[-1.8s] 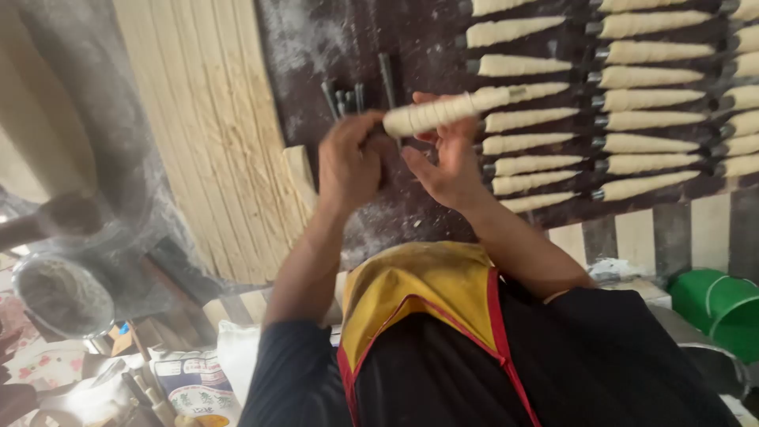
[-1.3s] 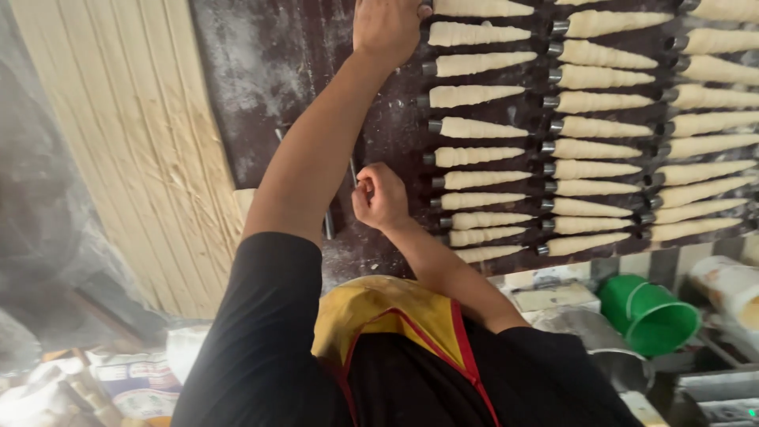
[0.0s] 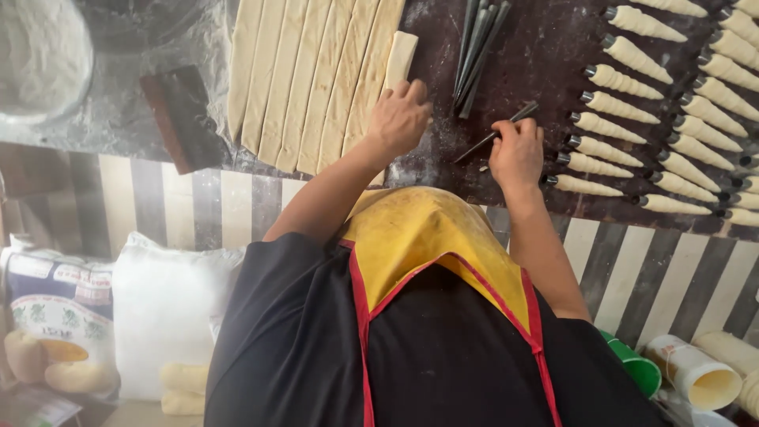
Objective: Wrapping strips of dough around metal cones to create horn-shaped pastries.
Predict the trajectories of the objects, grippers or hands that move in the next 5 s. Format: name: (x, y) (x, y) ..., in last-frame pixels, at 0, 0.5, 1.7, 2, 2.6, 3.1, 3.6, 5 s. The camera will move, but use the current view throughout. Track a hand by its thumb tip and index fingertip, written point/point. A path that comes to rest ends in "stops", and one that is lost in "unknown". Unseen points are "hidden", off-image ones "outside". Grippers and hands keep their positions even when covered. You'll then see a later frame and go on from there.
metal cone mold: (498, 132) (510, 137) (479, 183) (484, 180) (478, 157) (472, 166) (474, 168) (453, 155)
strip of dough: (400, 64) (402, 117) (421, 157) (447, 160) (439, 137) (447, 165) (454, 171) (430, 160)
left hand: (430, 125)/(424, 114) (403, 151)/(404, 151) (445, 150)/(441, 98) (446, 156)/(451, 134) (435, 131)/(439, 89) (434, 142)/(447, 116) (438, 152)/(446, 120) (445, 175)/(449, 136)
right hand: (496, 141)/(495, 126) (503, 143)/(510, 132) (482, 204)/(485, 178) (490, 209)/(498, 179) (555, 178)/(515, 176) (510, 204)/(511, 208) (513, 218)/(516, 206) (539, 168)/(504, 215)

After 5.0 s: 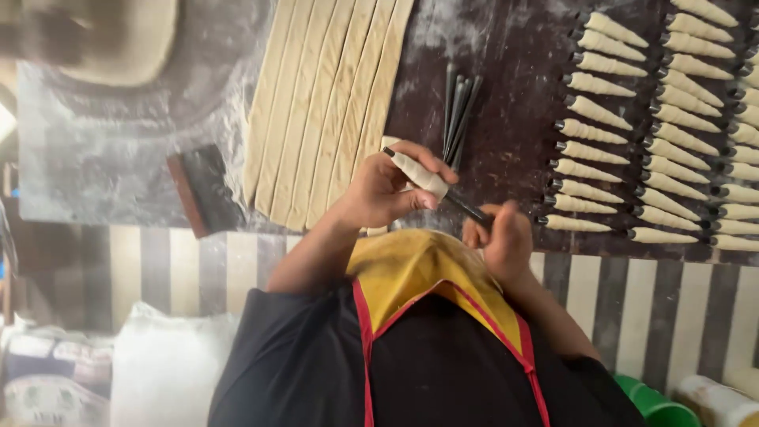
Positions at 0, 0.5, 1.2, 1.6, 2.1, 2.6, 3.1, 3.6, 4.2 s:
metal cone mold: (439, 187) (436, 188) (431, 181) (431, 179) (426, 171) (423, 173) (422, 160) (424, 166) (427, 156)
strip of dough: (420, 174) (426, 176) (424, 172) (423, 170) (423, 165) (421, 169) (423, 159) (425, 166) (428, 156)
left hand: (433, 201)/(434, 167) (438, 207)/(439, 172) (440, 206)/(439, 165) (437, 211)/(439, 168) (439, 210)/(444, 171) (444, 214)/(452, 181) (444, 205)/(443, 151) (442, 204)/(441, 148) (441, 199)/(435, 141)
right hand: (514, 195)/(490, 242) (496, 196)/(491, 234) (489, 209)/(469, 219) (486, 190)/(475, 226) (461, 208)/(461, 202) (478, 186)/(462, 212) (476, 187)/(468, 219) (486, 180)/(455, 208) (468, 198)/(459, 225)

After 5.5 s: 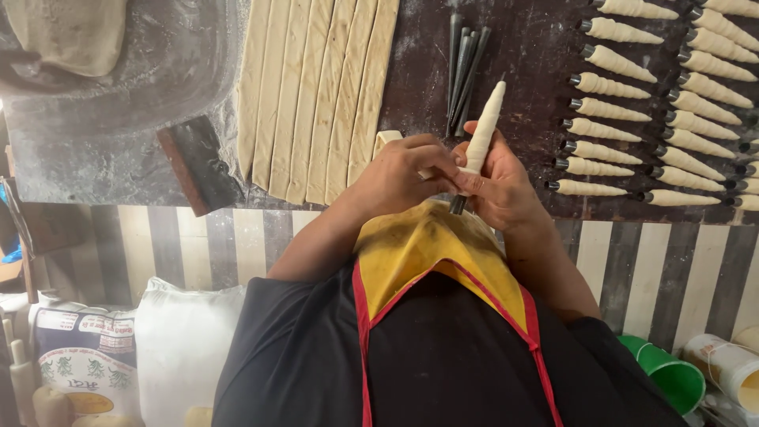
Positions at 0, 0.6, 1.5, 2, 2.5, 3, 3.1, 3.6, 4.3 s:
metal cone mold: (482, 140) (533, 135) (521, 139) (532, 132) (568, 112) (660, 26) (685, 0) outside outside
strip of dough: (479, 145) (394, 149) stops
left hand: (453, 193)/(455, 174) (481, 197)/(480, 149) (477, 166)/(482, 161) (481, 166)/(488, 155) (496, 166)/(500, 149) (533, 127)/(530, 99) (528, 106)/(531, 80) outside (364, 70)/(364, 59)
right hand: (463, 173)/(466, 128) (496, 174)/(517, 134) (521, 159)/(502, 139) (529, 150)/(511, 133) (541, 141)/(522, 124) (546, 104)/(580, 73) (552, 87)/(595, 54) (495, 88)/(502, 79) (442, 83)/(447, 66)

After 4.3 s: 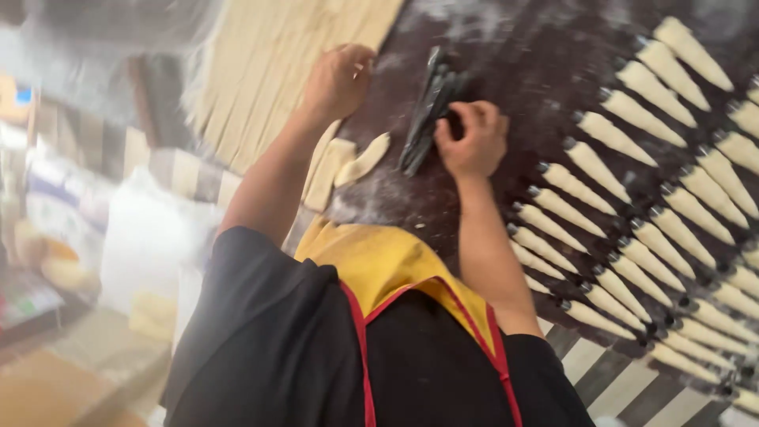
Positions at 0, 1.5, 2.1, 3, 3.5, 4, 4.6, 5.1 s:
metal cone mold: hidden (462, 161) (475, 180) (467, 173) (459, 184) (454, 184) (453, 185) (440, 199)
strip of dough: (365, 42) (53, 225) (216, 275) (245, 159) (281, 145) (279, 148) (279, 148) (285, 157)
left hand: (371, 68)/(377, 57) (29, 159)/outside (196, 380)/(211, 385) (277, 248)/(280, 242) (317, 219)/(324, 209) (323, 231)/(338, 210) (324, 229)/(339, 214) (335, 227)/(348, 219)
right hand: (444, 120)/(456, 107) (420, 190)/(440, 184) (455, 202)/(471, 197) (446, 195)/(450, 190) (428, 192)/(444, 188) (416, 194)/(434, 193) (416, 201)/(435, 198) (409, 215)/(422, 217)

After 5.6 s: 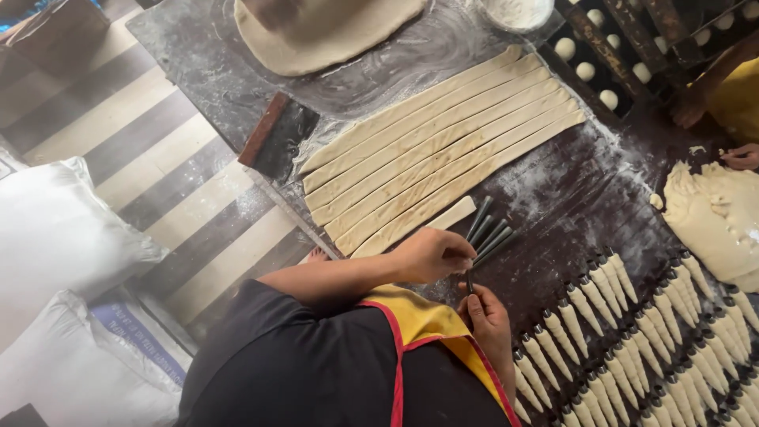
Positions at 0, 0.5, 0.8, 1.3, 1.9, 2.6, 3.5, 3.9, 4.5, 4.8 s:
metal cone mold: (470, 282) (471, 277) (464, 262) (463, 273) (453, 277) (463, 246) (463, 264) (465, 260) (457, 251) (458, 255)
strip of dough: (446, 221) (456, 211) (454, 204) (459, 201) (444, 201) (451, 204) (456, 214) (455, 212) (450, 211) (447, 214)
left hand: (467, 268)/(473, 258) (467, 249)/(474, 235) (455, 235)/(462, 202) (454, 239)/(473, 209) (445, 238)/(459, 222) (447, 217)/(460, 202) (452, 228)/(462, 218) (452, 230)/(463, 218) (448, 230)/(455, 220) (441, 225)/(453, 209)
right hand: (471, 296)/(461, 286) (470, 298)/(469, 279) (459, 282)/(466, 263) (456, 286)/(467, 268) (462, 282)/(457, 272) (473, 282)/(475, 280) (499, 293)/(466, 315) (510, 287)/(472, 311) (459, 282)/(474, 271) (490, 278)/(463, 275)

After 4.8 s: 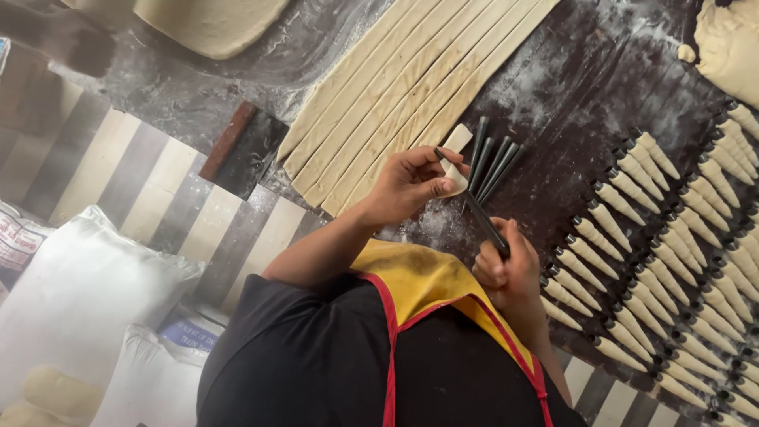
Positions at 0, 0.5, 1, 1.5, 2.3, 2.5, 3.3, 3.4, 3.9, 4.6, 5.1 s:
metal cone mold: (474, 206) (471, 204) (464, 221) (472, 205) (499, 110) (511, 126) (506, 116) (491, 103) (506, 121) (420, 223) (426, 225)
strip of dough: (452, 166) (452, 167) (447, 167) (439, 163) (421, 167) (431, 165) (427, 158) (428, 153) (417, 157) (410, 148) (420, 144)
left hand: (448, 181)/(457, 159) (455, 188)/(462, 168) (449, 205)/(451, 167) (442, 174)/(433, 145) (386, 158)/(386, 152) (386, 159)/(387, 151) (393, 169)/(393, 162) (397, 167)/(397, 158) (381, 186)/(384, 180) (404, 199)/(411, 178) (411, 200)/(421, 167)
right hand: (515, 221)/(485, 225) (495, 234)/(491, 236) (476, 234)/(469, 232) (481, 226)/(489, 213) (512, 130)/(512, 122) (507, 125)/(521, 111) (499, 101)/(527, 92) (486, 115)/(513, 103) (502, 140)/(510, 125) (416, 240)/(418, 214) (427, 248)/(430, 218)

